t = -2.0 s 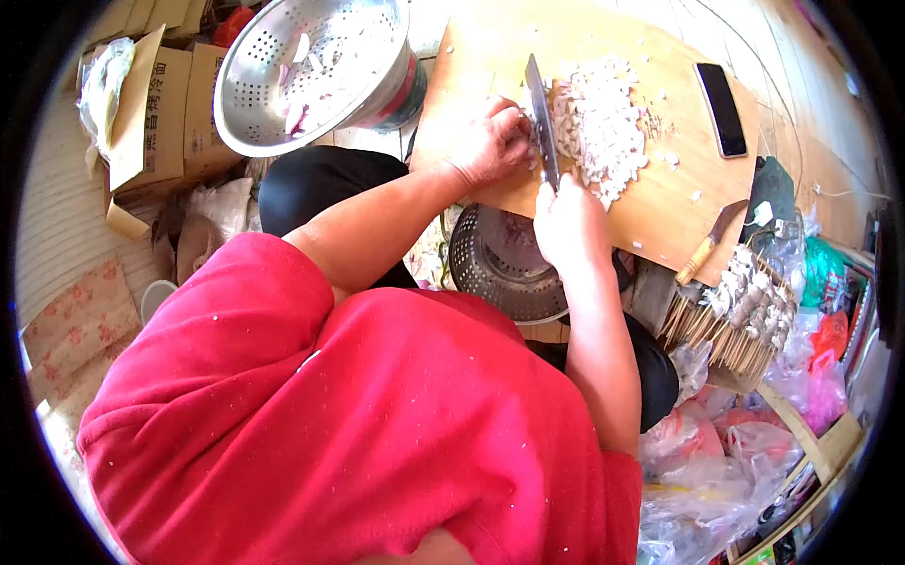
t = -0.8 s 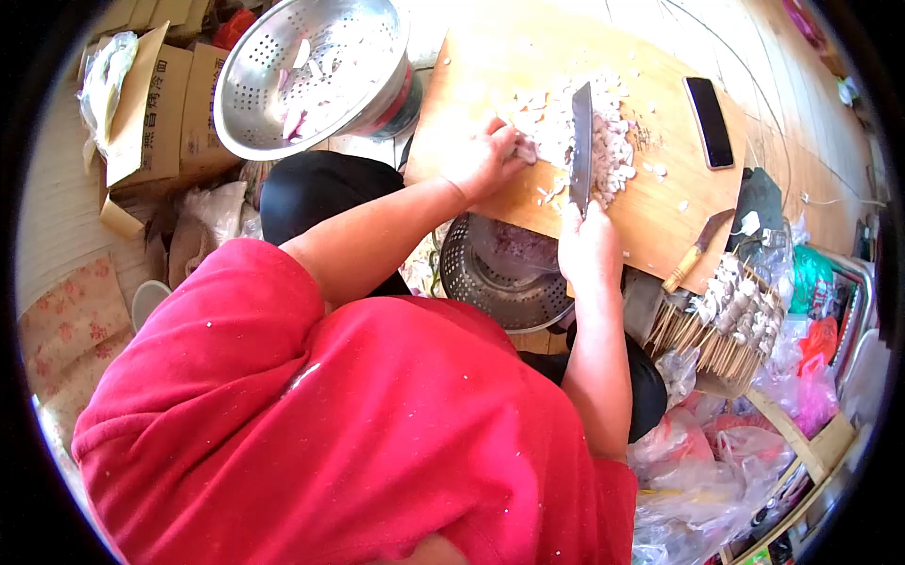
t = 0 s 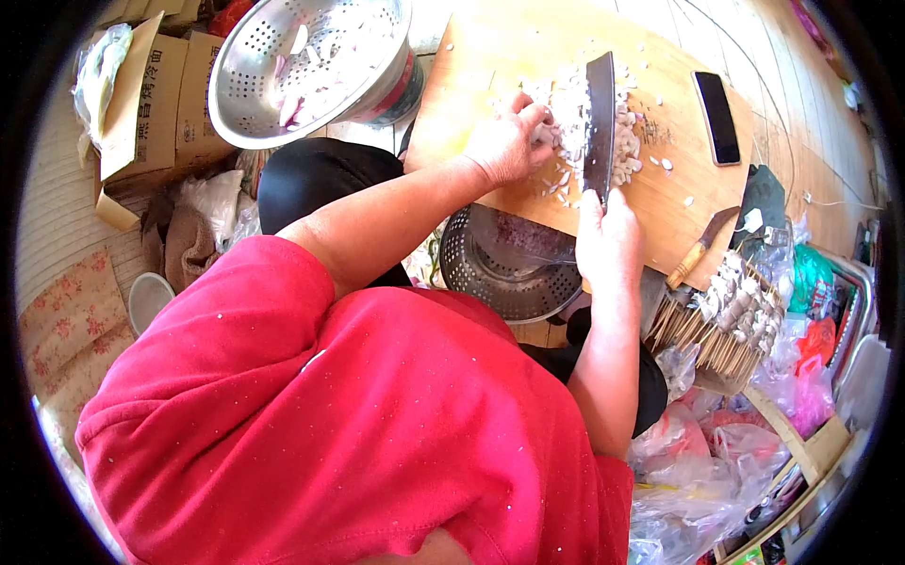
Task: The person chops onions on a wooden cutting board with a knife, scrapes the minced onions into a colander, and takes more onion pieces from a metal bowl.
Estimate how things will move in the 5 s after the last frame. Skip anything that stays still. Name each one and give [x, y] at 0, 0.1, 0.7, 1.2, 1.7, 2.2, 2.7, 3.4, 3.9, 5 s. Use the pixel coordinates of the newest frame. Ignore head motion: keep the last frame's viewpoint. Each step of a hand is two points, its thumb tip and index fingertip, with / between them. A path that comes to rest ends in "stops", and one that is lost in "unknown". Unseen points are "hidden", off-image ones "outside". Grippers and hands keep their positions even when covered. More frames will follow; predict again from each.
cleaver with wooden handle: [600, 127] [601, 127] [557, 124] [568, 109] [564, 124] [557, 115] [542, 125] [556, 117] [574, 125] [550, 115]
handful of onion strips: [546, 136] [547, 137] [544, 140] [542, 135] [544, 132] [539, 138] [531, 144] [526, 122] [530, 96] [531, 107]
left hand: [551, 144]/[546, 129] [549, 145]/[545, 131] [543, 150]/[536, 145] [535, 138]/[529, 133] [541, 136]/[536, 128] [530, 141]/[529, 135] [523, 137]/[525, 138] [525, 134]/[519, 117] [528, 113]/[521, 83] [528, 111]/[523, 104]
right hand: [588, 194]/[596, 202] [594, 194]/[602, 198] [587, 176]/[596, 177] [593, 177]/[603, 173] [576, 182]/[584, 187] [567, 181]/[574, 191] [558, 186]/[567, 195] [567, 184]/[577, 193] [583, 187]/[590, 195] [562, 179]/[571, 190]

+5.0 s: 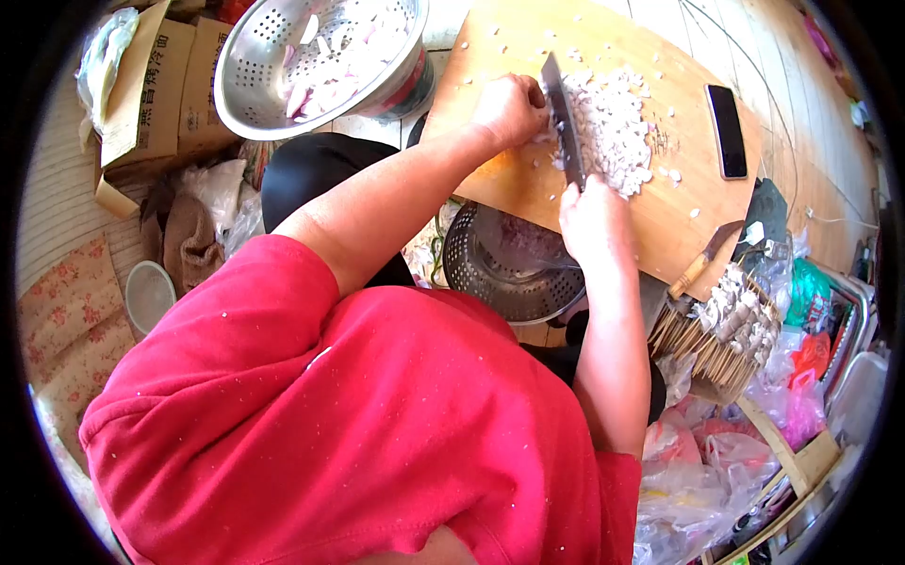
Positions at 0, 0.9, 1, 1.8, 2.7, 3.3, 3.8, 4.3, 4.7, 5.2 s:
cleaver with wooden handle: [564, 121] [589, 136] [607, 138] [571, 129] [554, 128] [535, 134] [599, 190] [595, 183] [659, 178] [655, 174]
handful of onion strips: [544, 112] [561, 103] [566, 102] [540, 133] [528, 143] [522, 154] hidden hidden hidden hidden
left hand: [541, 116]/[537, 108] [552, 106]/[553, 94] [559, 96]/[564, 86] [540, 123]/[537, 115] [522, 139]/[517, 129] [518, 149]/[508, 142] [563, 128]/[556, 120] [505, 206]/[508, 192] [534, 220]/[557, 200] [542, 278]/[551, 270]
right hand: [574, 186]/[582, 197] [589, 203]/[598, 211] [602, 204]/[609, 212] [561, 197]/[570, 208] [543, 196]/[553, 204] [532, 207]/[544, 212] [613, 259]/[622, 250] [614, 249]/[621, 244] [637, 236]/[643, 240] [630, 232]/[634, 243]

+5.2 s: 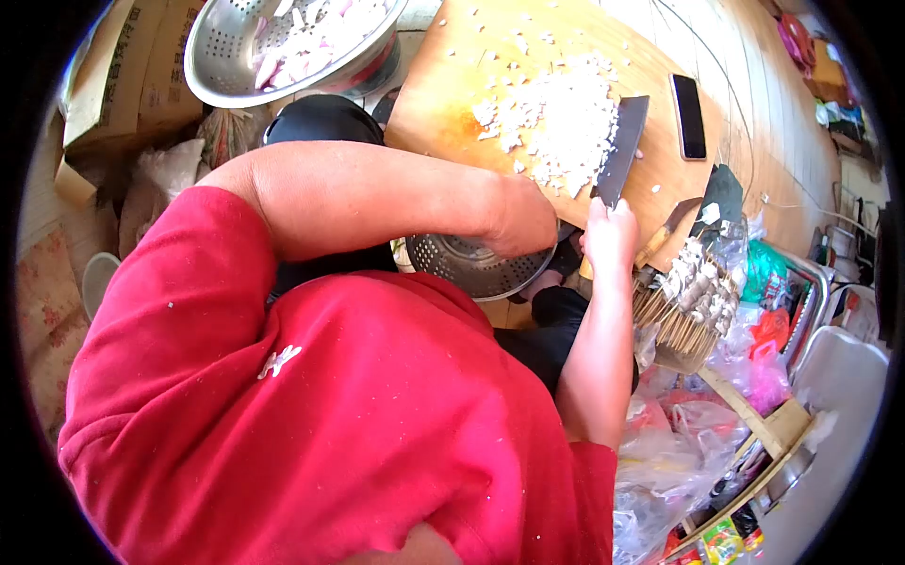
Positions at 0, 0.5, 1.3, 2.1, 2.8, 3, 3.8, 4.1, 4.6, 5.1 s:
cleaver with wooden handle: [621, 150] [596, 160] [581, 144] [535, 65] [533, 67] [529, 65] [633, 136] [602, 120] [573, 161] [614, 198]
pile of minced onion: [564, 121] [564, 121] [558, 122] [562, 112] [562, 112] [562, 112] [562, 112] [566, 135] [547, 171] [535, 156]
left hand: [516, 244]/[523, 237] [506, 251]/[510, 246] [502, 251]/[505, 243] [494, 261]/[498, 255] [487, 251]/[493, 246] [481, 212]/[493, 213] [527, 55]/[516, 18] [564, 97]/[571, 70] [553, 133]/[554, 114] [480, 119]/[473, 88]
right hand: [596, 202]/[599, 214] [575, 216]/[579, 223] [565, 204]/[571, 210] [539, 123]/[542, 134] [535, 125]/[537, 137] [529, 129]/[535, 140] [616, 188]/[625, 198] [602, 179]/[613, 188] [569, 226]/[582, 229] [589, 250]/[598, 259]

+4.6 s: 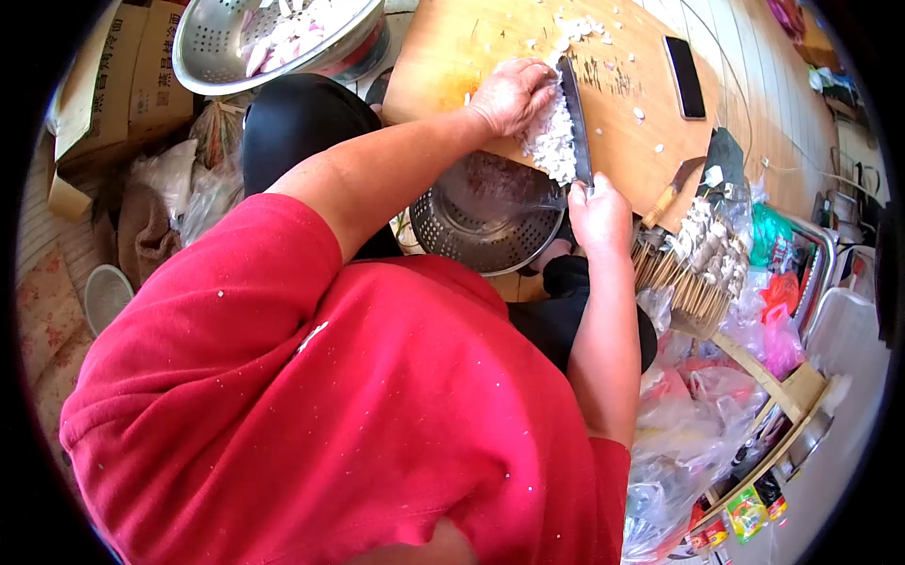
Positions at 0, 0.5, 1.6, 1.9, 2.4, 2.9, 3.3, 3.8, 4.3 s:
cleaver with wooden handle: [575, 121] [621, 157] [575, 175] [583, 172] [607, 112] [618, 59] [579, 74] [569, 151] [561, 167]
pile of minced onion: [550, 136] [537, 120] [543, 142] [544, 143] [543, 133] [543, 133] [545, 132] [541, 161] [517, 191]
left hand: [553, 94]/[553, 76] [479, 86]/[469, 57] [511, 160]/[530, 133] [516, 151]/[540, 122] [513, 68]/[522, 36] [527, 41]/[531, 15] [535, 71]/[538, 53] [516, 144]/[535, 116] [506, 156]/[519, 132]
right hand: [578, 186]/[590, 189] [600, 210]/[609, 220] [570, 241]/[581, 247] [573, 237]/[583, 245] [601, 176]/[614, 184] [624, 116]/[635, 120] [611, 134]/[619, 135] [593, 213]/[603, 206] [587, 236]/[596, 227]

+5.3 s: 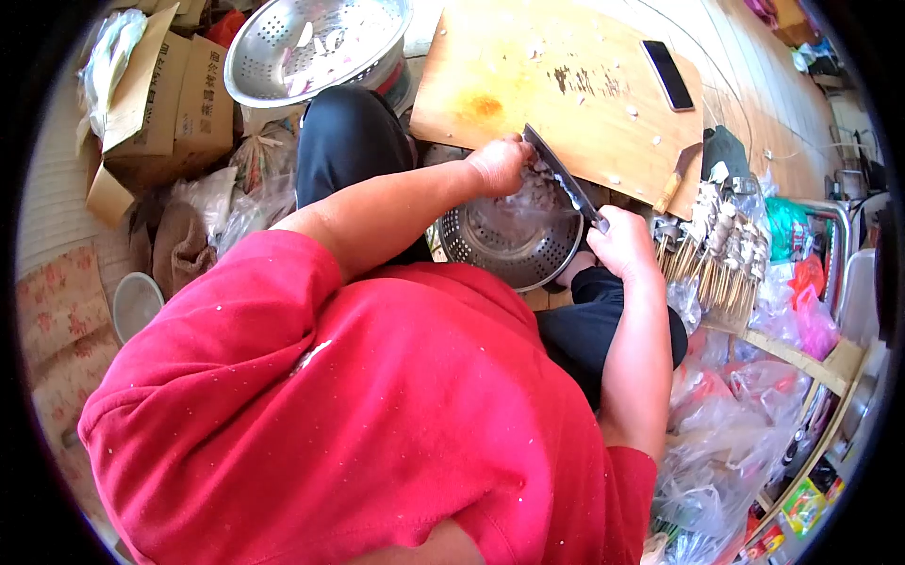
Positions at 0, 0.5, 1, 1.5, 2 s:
cleaver with wooden handle: [560, 174] [577, 139] [575, 105] [563, 85] [542, 74]
bunch of red onion wedges: [314, 72] [314, 72] [314, 72] [314, 72] [355, 50]
left hand: [512, 181]/[529, 161] [518, 158]/[513, 151] [505, 85]/[525, 67] [328, 75]/[304, 74] [380, 59]/[355, 45]
right hand: [597, 232]/[601, 228] [595, 205]/[603, 211] [584, 169]/[592, 178] [563, 143]/[569, 147] [544, 130]/[550, 132]

